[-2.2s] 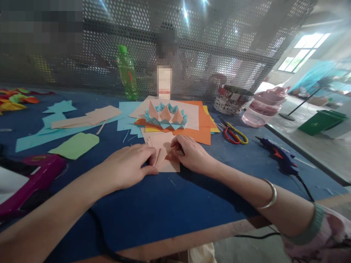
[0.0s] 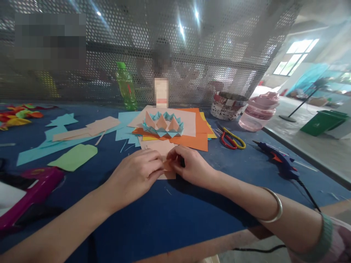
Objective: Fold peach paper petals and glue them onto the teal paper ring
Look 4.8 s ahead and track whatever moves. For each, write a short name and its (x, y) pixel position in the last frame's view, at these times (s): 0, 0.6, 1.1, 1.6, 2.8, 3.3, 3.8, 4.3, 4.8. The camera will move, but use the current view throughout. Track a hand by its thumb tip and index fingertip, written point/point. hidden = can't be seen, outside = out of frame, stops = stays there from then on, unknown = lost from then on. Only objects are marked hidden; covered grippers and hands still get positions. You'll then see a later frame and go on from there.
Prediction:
left hand: (162, 166)/(162, 173) (161, 169)/(160, 175) (161, 167)/(158, 172) (159, 166)/(155, 172) (157, 166)/(146, 169) (155, 166)/(145, 170) (154, 165)/(146, 171) (156, 167)/(159, 174) (158, 167)/(165, 175)
right hand: (176, 163)/(169, 160) (176, 170)/(171, 170) (177, 168)/(175, 170) (173, 167)/(180, 169) (177, 167)/(176, 163) (172, 158)/(172, 157) (167, 160)/(161, 156) (177, 173)/(163, 177) (167, 175)/(165, 175)

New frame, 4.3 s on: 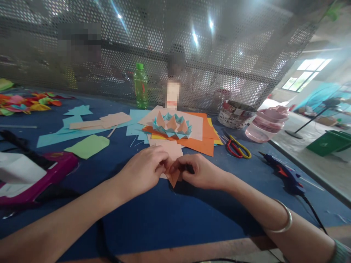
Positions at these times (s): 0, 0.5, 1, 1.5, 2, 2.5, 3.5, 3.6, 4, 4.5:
folded peach paper petal: (173, 174) (171, 169) (172, 168) (170, 170) (171, 168) (170, 169) (173, 163) (173, 165) (172, 164) (169, 165)
left hand: (163, 165)/(166, 172) (166, 165)/(171, 174) (167, 170)/(168, 176) (166, 172)/(169, 178) (170, 174)/(167, 174) (170, 169)/(166, 174) (171, 172)/(167, 172) (170, 172)/(166, 173) (169, 174)/(165, 170) (168, 176)/(165, 168)
right hand: (184, 173)/(170, 175) (174, 174)/(171, 174) (177, 175)/(172, 177) (172, 170)/(176, 170) (172, 170)/(175, 171) (172, 171)/(177, 170) (179, 166)/(179, 164) (179, 166)/(179, 164) (172, 168)/(179, 163) (167, 172)/(177, 158)

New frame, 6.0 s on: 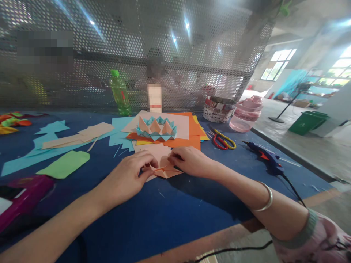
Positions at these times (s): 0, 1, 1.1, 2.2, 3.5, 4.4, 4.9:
folded peach paper petal: (163, 169) (158, 155) (155, 152) (154, 161) (137, 152) (123, 147) (125, 148)
blue hot glue gun: (265, 157) (265, 157) (265, 157) (265, 157) (282, 149) (162, 145) (159, 155)
left hand: (156, 168)/(156, 170) (155, 156)/(156, 161) (156, 155)/(153, 161) (156, 157)/(155, 157) (140, 147)/(138, 148) (126, 144)/(122, 143) (133, 145)/(129, 145)
right hand: (171, 159)/(174, 164) (172, 137)/(168, 147) (163, 150)/(163, 155) (163, 174)/(165, 175) (283, 149)/(285, 155) (154, 155)/(160, 156) (154, 163)/(160, 163)

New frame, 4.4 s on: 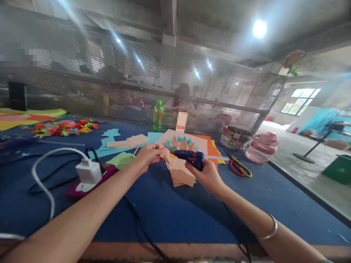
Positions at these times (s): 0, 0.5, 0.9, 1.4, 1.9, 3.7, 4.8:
blue hot glue gun: (191, 158) (188, 165) (188, 166) (188, 166) (188, 167) (244, 159) (242, 169)
left hand: (168, 152)/(165, 151) (173, 153)/(169, 153) (172, 154)/(170, 154) (173, 153)/(169, 153) (171, 151)/(168, 151) (166, 145)/(163, 145) (166, 146)/(164, 145)
right hand: (186, 164)/(188, 166) (185, 170)/(187, 172) (184, 170)/(185, 168) (185, 171)/(185, 168) (185, 171)/(186, 169) (240, 160)/(244, 168) (195, 156)/(195, 146)

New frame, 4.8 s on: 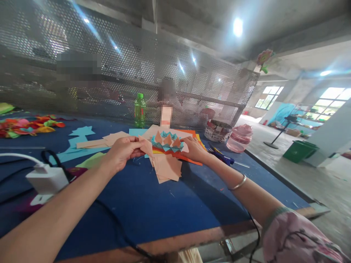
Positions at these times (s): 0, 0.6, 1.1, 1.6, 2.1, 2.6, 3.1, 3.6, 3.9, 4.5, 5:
folded peach paper petal: (146, 148) (132, 133) (157, 146) (168, 155) (165, 172) (166, 176) stops
teal paper ring with peach petals: (168, 143) (158, 154) (160, 166) (164, 163) (159, 162) stops
left hand: (148, 143)/(146, 142) (134, 129)/(133, 128) (162, 141)/(160, 144) (169, 154)/(171, 155) (166, 168)/(164, 173) (167, 173)/(165, 178) (168, 174)/(166, 180) (168, 174)/(163, 181) stops
right hand: (180, 152)/(180, 142) (162, 171)/(163, 168) (161, 189)/(164, 182) (167, 192)/(168, 198) (170, 192)/(173, 197) (170, 191)/(173, 196) (171, 190)/(173, 196) (170, 184)/(174, 186) (169, 184)/(172, 183) stops

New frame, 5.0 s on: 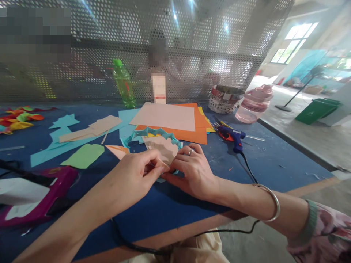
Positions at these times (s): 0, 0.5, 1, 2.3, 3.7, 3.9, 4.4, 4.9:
folded peach paper petal: (163, 167) (164, 166) (165, 168) (165, 171) (162, 168) (164, 167) (162, 184) (165, 185)
teal paper ring with peach petals: (151, 153) (151, 154) (153, 154) (153, 155) (153, 156) (153, 156) (148, 168) (149, 167)
left hand: (166, 166)/(156, 176) (167, 165)/(158, 175) (170, 165)/(168, 171) (169, 173)/(177, 141) (155, 142)/(156, 134) (154, 145)/(156, 134) (148, 137)/(150, 130) (152, 143)/(154, 139)
right hand: (163, 175)/(172, 173) (163, 176)/(171, 173) (164, 175)/(172, 173) (162, 177)/(164, 174) (157, 185)/(160, 176) (156, 179)/(159, 176) (157, 205)/(154, 165) (159, 196)/(153, 169)

